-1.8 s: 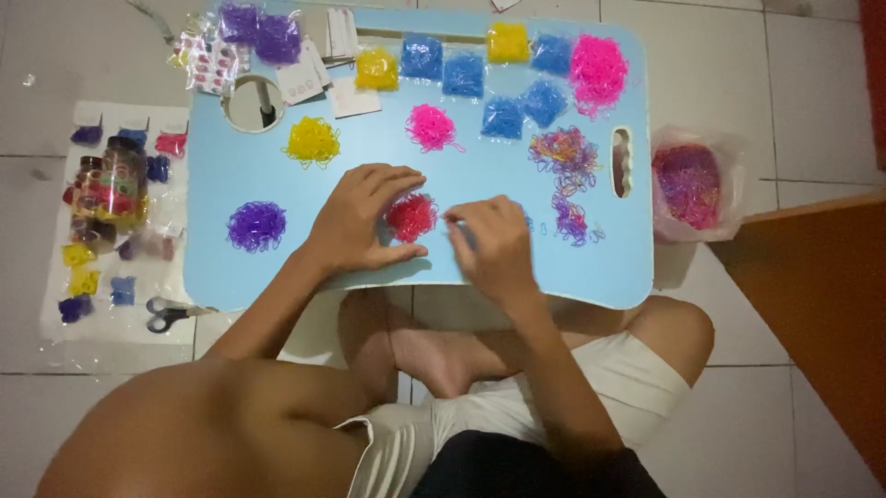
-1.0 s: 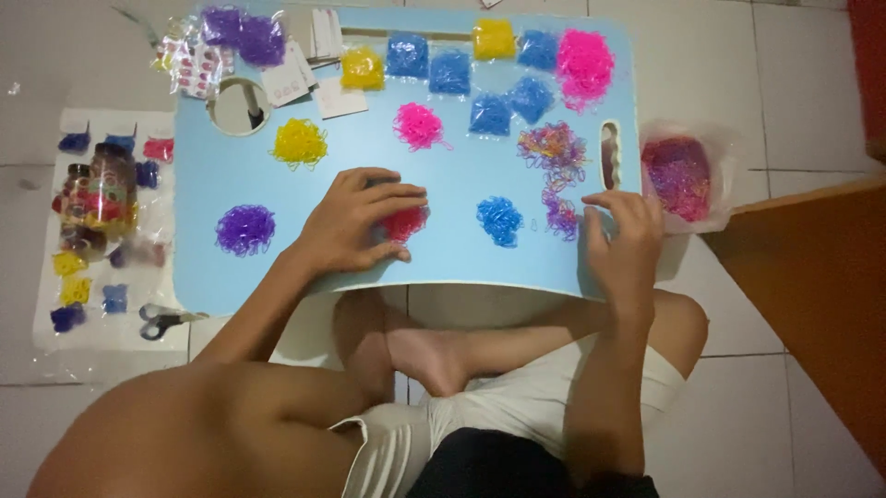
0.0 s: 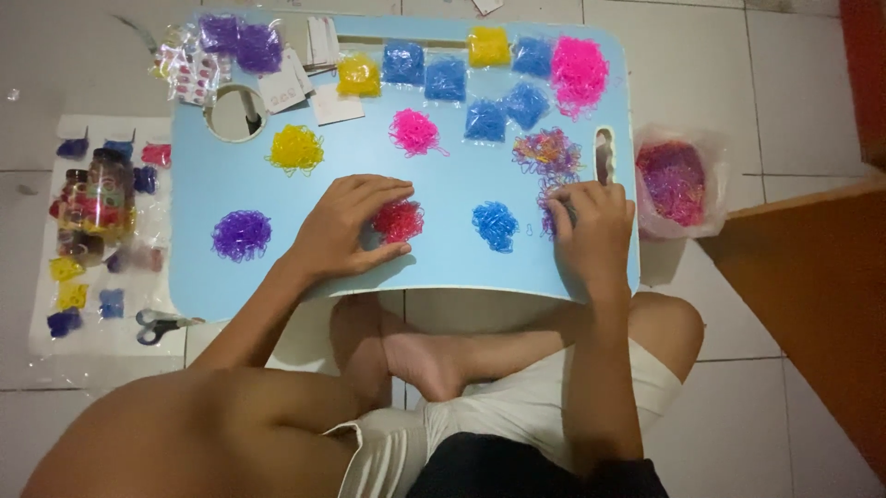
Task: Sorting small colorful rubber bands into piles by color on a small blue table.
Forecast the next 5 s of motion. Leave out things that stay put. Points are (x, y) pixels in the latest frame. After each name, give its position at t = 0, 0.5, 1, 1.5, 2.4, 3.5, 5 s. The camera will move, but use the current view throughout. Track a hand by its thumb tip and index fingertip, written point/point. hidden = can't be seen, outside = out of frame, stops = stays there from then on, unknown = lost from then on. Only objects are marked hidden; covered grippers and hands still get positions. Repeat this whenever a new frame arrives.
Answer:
purple rubber band: hidden (551, 191) (504, 211) (402, 241) (245, 220) hidden hidden
left hand: (407, 252)/(412, 193) (408, 250)/(411, 193) (407, 243)/(409, 198) (403, 245)/(404, 239) (247, 220)/(241, 225) (252, 229)/(241, 213) (444, 238)/(446, 215)
right hand: (550, 200)/(546, 199) (562, 192)/(556, 187) (503, 206)/(503, 210) (401, 243)/(400, 242) (484, 214)/(478, 218) (556, 189)/(559, 181) (468, 214)/(470, 209)

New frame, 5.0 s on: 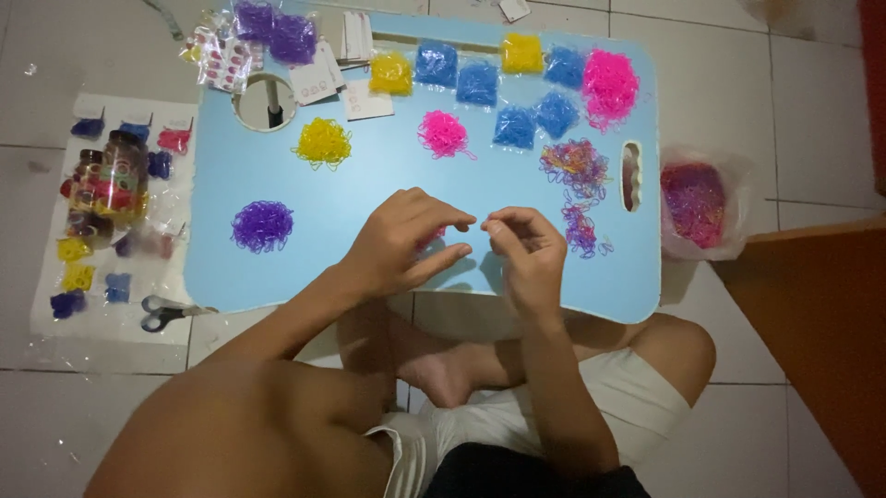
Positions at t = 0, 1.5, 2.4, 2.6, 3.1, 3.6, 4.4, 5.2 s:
left hand: (470, 245)/(473, 222) (373, 181)/(366, 160) (443, 266)/(448, 207) (443, 266)/(446, 208) (441, 265)/(446, 208) stops
right hand: (490, 223)/(492, 218) (601, 205)/(592, 196) (613, 169)/(611, 158) (609, 162)/(604, 149) (618, 155)/(612, 150) (602, 211)/(594, 202) (601, 202)/(603, 196) (609, 200)/(607, 202)

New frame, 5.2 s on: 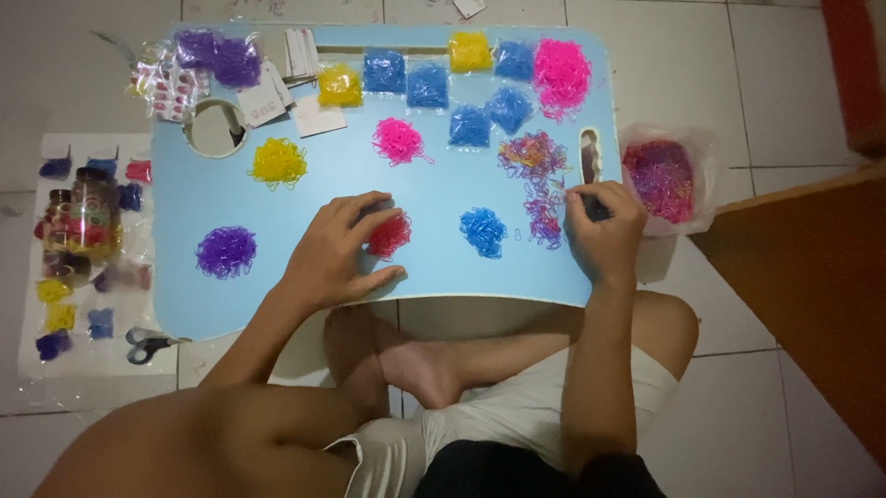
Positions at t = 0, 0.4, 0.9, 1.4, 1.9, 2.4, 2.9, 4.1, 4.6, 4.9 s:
right hand: (572, 190)/(571, 192) (572, 191)/(569, 189) (555, 218)/(560, 206) (563, 224)/(560, 220) (569, 208)/(564, 210) (528, 223)/(543, 206) (552, 203)/(555, 194) (556, 194)/(553, 191) (562, 194)/(557, 199) (558, 190)/(556, 187)

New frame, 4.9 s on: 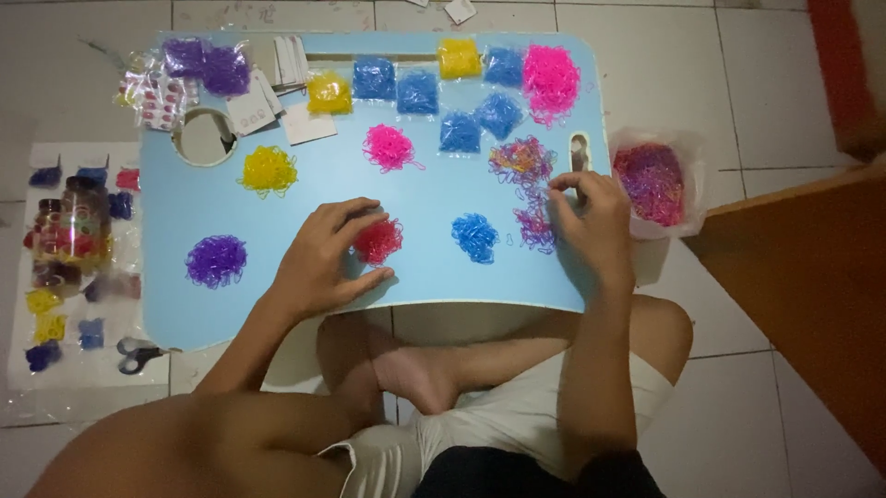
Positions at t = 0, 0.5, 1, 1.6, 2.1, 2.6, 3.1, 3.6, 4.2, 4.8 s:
pink rubber band: (550, 187) (421, 154) hidden hidden hidden hidden hidden hidden hidden hidden
left hand: (392, 273)/(388, 215) (392, 274)/(388, 215) (392, 274)/(387, 217) (391, 271)/(388, 214) (390, 273)/(387, 216) (391, 271)/(387, 215) (390, 272)/(386, 216) (391, 272)/(388, 216) (390, 273)/(387, 216) (403, 271)/(411, 234)
right hand: (551, 192)/(549, 189) (429, 163)/(424, 152) (426, 196)/(411, 188) (537, 198)/(528, 189) (565, 187)/(563, 178) (560, 159)/(560, 153) (516, 191)/(515, 189) (476, 265)/(461, 220) (441, 251)/(441, 218) (455, 230)/(453, 216)

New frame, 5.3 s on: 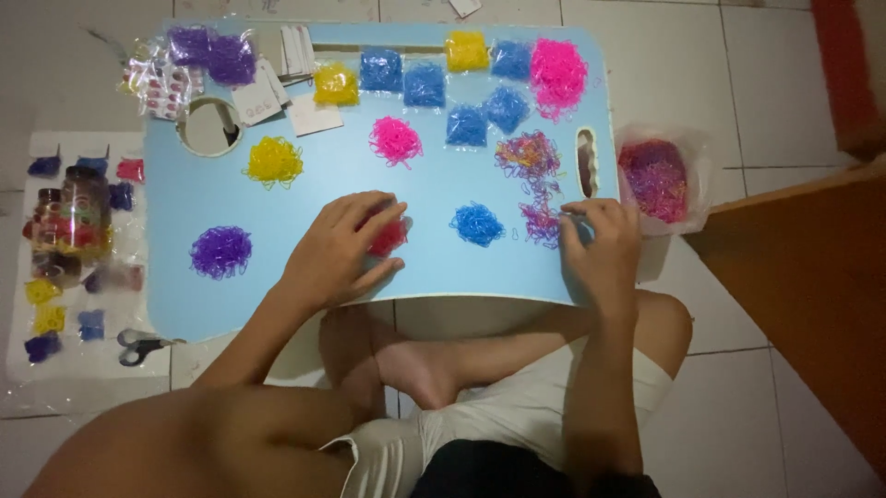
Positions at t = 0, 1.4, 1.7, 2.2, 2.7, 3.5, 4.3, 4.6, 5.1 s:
purple rubber band: hidden hidden hidden hidden (525, 192) (381, 247) (221, 225) hidden hidden
left hand: (399, 262)/(405, 212) (402, 266)/(404, 209) (402, 264)/(415, 223) (407, 264)/(410, 209) (403, 262)/(401, 201) (378, 245)/(375, 245) (218, 240)/(213, 224) (283, 255)/(280, 233) (299, 258)/(302, 238)
right hand: (566, 216)/(564, 211) (410, 221)/(410, 213) (493, 201)/(490, 193) (546, 209)/(546, 202) (521, 187)/(525, 189) (386, 245)/(386, 245) (571, 208)/(564, 194) (556, 208)/(556, 198) (543, 206)/(544, 198)

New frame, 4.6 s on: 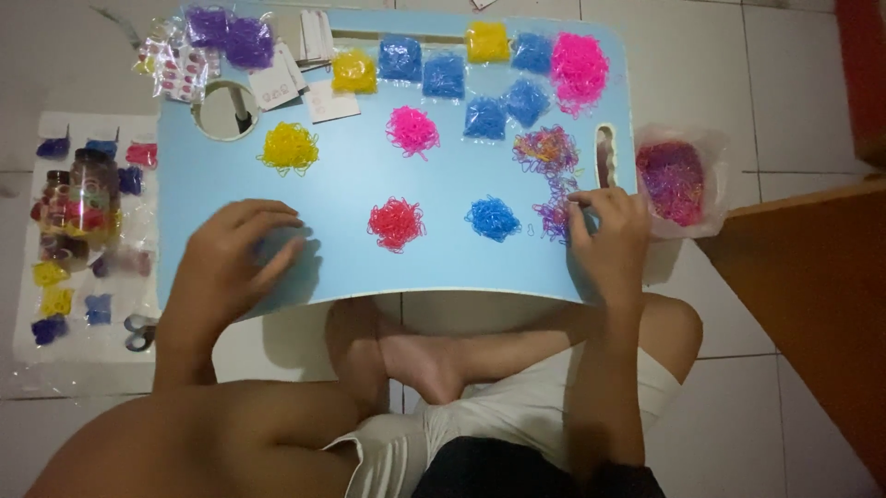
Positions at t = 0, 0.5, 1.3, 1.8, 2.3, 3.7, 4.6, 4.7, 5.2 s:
yellow rubber band: hidden hidden (563, 194) (454, 245) (307, 145) hidden hidden hidden hidden
left hand: (296, 251)/(294, 228) (313, 254)/(316, 234) (435, 234)/(450, 205) (450, 248)/(451, 238) (294, 144)/(300, 139) unknown
right hand: (574, 210)/(574, 199) (559, 207)/(561, 199) (563, 200)/(565, 196) (455, 244)/(466, 233) (488, 231)/(496, 225) (553, 192)/(560, 189) (540, 211)/(546, 194) (536, 210)/(542, 195) (538, 208)/(537, 200)

